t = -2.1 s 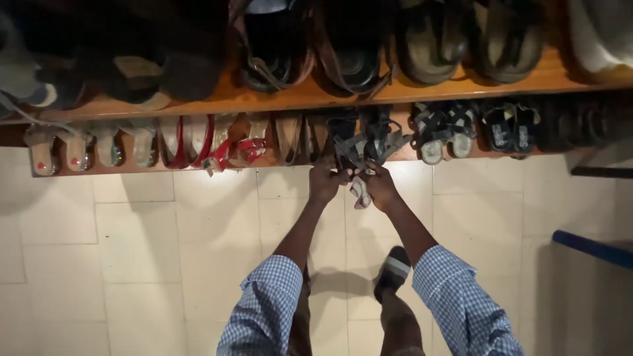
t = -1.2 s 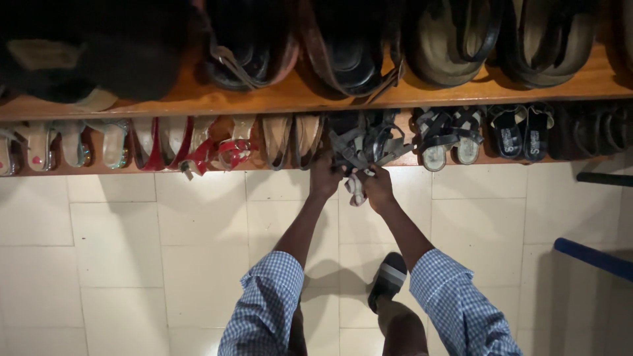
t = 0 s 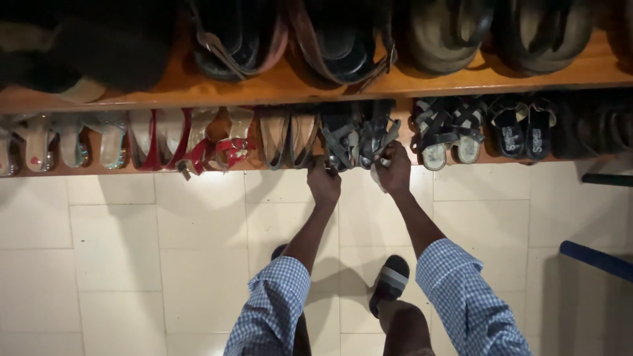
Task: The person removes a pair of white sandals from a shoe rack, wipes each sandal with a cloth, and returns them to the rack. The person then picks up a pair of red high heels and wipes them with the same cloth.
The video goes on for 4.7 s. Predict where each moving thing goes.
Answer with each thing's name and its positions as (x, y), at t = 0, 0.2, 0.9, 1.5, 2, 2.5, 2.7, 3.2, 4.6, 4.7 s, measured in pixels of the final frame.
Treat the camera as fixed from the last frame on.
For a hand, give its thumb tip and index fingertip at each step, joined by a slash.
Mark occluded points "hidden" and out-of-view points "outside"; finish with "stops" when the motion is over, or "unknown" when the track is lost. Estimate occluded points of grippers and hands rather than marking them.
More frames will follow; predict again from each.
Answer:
pale pink cloth: (377, 175) (376, 178) (374, 194) (391, 288) outside outside outside outside outside outside
black sandal with grey straps: (339, 136) (328, 122) stops
black sandal with grey straps: (377, 133) (375, 130) (355, 62) stops
left hand: (331, 168)/(328, 158) (331, 168)/(319, 156) (362, 183)/(359, 178) (385, 276)/(383, 269) outside outside outside outside outside outside
right hand: (376, 159)/(387, 147) (377, 159)/(387, 149) (374, 181)/(374, 181) (392, 303)/(394, 282) outside outside outside outside outside outside

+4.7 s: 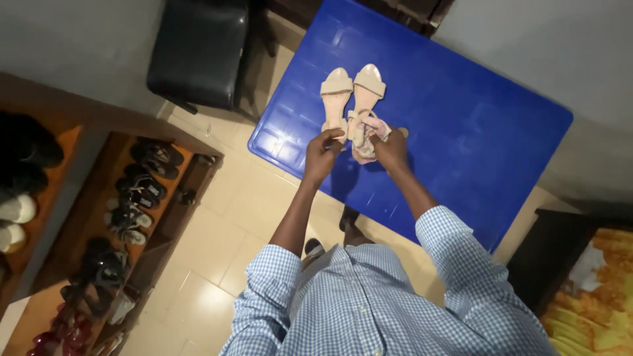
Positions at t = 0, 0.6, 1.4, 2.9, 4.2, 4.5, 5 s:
pale pink cloth: (372, 132) (373, 123) (375, 130) (182, 237) outside outside outside
beige ankle-strap sandal: (366, 103) (373, 113) (365, 124) (225, 209) (164, 290) (179, 294) (146, 297)
left hand: (340, 143)/(342, 132) (359, 135)/(357, 124) (341, 129)/(339, 116) (188, 243)/(209, 220) outside/(137, 329) outside/(145, 337) outside/(124, 338)
right hand: (370, 134)/(372, 124) (372, 122)/(379, 116) (376, 118)/(369, 119) (190, 242)/(179, 234) outside outside outside

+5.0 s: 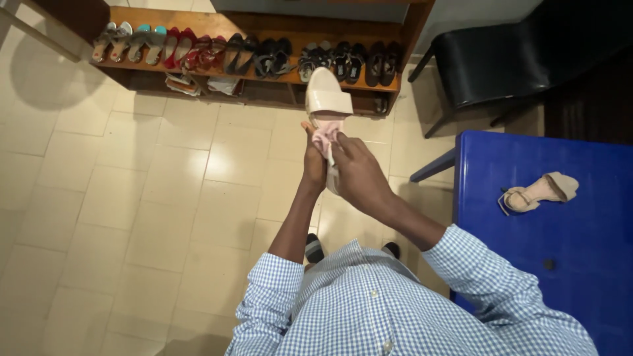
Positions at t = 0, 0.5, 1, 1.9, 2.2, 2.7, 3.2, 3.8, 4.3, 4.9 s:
pale pink cloth: (325, 137) (319, 129) (333, 135) (349, 125) (340, 144) (359, 102) (352, 105) (354, 111) (345, 129) (385, 93)
beige ankle-strap sandal: (327, 117) (330, 109) (335, 121) (350, 118) (335, 129) (353, 149) (350, 148) (353, 152) (352, 166) (332, 136)
left hand: (304, 128)/(335, 122) (311, 136)/(328, 119) (334, 145)/(332, 130) (350, 141)/(350, 142) (322, 130)/(342, 141) (350, 138)/(359, 141) (357, 146)/(359, 150) (361, 148)/(363, 154) (359, 147)/(361, 149) (321, 125)/(344, 138)
right hand: (335, 170)/(332, 143) (324, 171)/(328, 129) (325, 156)/(332, 128) (334, 137)/(349, 129) (340, 160)/(340, 155) (360, 116)/(361, 99) (356, 116)/(352, 103) (359, 120)/(352, 109) (350, 126)/(343, 116) (391, 99)/(391, 86)

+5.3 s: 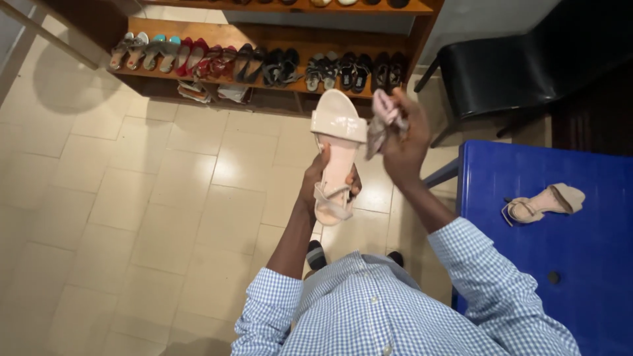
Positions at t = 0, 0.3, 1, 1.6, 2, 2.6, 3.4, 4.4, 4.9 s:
pale pink cloth: (383, 118) (366, 122) (385, 99) (346, 139) (350, 149) (326, 179) (323, 188) (321, 180) (318, 179)
beige ankle-strap sandal: (337, 156) (339, 161) (341, 163) (334, 155) (299, 147) (297, 148) (294, 154) stops
left hand: (320, 144)/(348, 172) (330, 148)/(354, 163) (345, 168)/(353, 168) (327, 144)/(343, 153) (288, 142)/(313, 145) (284, 144)/(298, 137) (281, 148)/(302, 144) (278, 152)/(304, 147) (276, 154)/(299, 145)
right hand: (390, 120)/(394, 95) (370, 137)/(362, 108) (394, 108)/(389, 91) (356, 147)/(351, 143) (360, 164)/(348, 150) (341, 191)/(324, 176) (339, 201)/(321, 187) (328, 195)/(316, 180) (326, 188)/(313, 173)

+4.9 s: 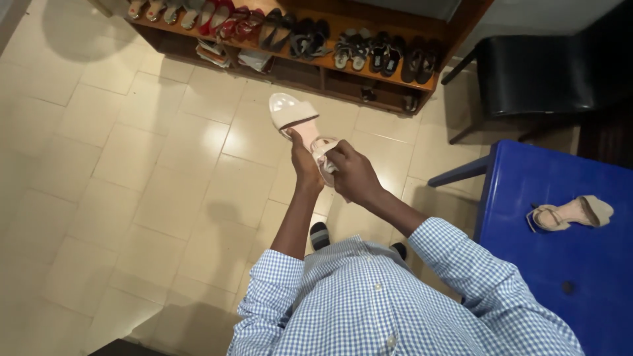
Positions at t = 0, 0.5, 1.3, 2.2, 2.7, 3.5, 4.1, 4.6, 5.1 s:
pale pink cloth: (329, 162) (353, 161) (342, 182) (294, 195) (308, 177) (368, 153) (335, 149) (294, 170) (236, 172)
beige ankle-strap sandal: (305, 133) (309, 134) (338, 158) (300, 171) (317, 210) (323, 196) (322, 191) (285, 190) (224, 160)
left hand: (287, 132)/(311, 125) (282, 130)/(310, 122) (331, 165)/(329, 148) (279, 176)/(302, 180) (322, 191)/(326, 190) (320, 201)/(336, 190) (315, 181)/(331, 186) (278, 180)/(290, 180) (212, 154)/(227, 149)
right hand: (336, 173)/(325, 156) (363, 174)/(348, 158) (356, 200)/(344, 187) (305, 202)/(293, 183) (309, 176)/(302, 163) (375, 159)/(365, 148) (349, 162)/(336, 142) (308, 181)/(292, 156) (255, 184)/(237, 161)

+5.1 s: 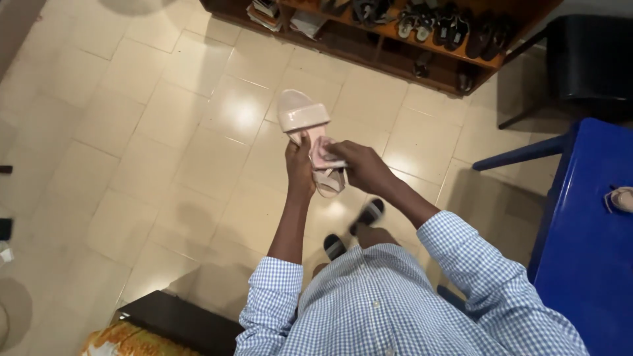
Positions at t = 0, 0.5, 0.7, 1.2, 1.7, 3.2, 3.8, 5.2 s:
pale pink cloth: (326, 153) (325, 88) (323, 54) (304, 22) (329, 40) (330, 95) (334, 92) (330, 63)
beige ankle-strap sandal: (311, 138) (293, 85) (288, 65) (289, 15) outside (336, 67) (341, 77) (342, 26)
left hand: (302, 132)/(313, 127) (286, 73)/(292, 76) (281, 51)/(288, 54) (280, 3)/(286, 4) outside (329, 77)/(329, 75) (333, 79)/(334, 78) (327, 60)/(332, 58)
right hand: (343, 167)/(330, 142) (331, 102)/(321, 78) (330, 69)/(323, 44) (324, 38)/(305, 11) (333, 30)/(330, 27) (336, 87)/(336, 84) (342, 83)/(343, 83) (337, 50)/(335, 54)

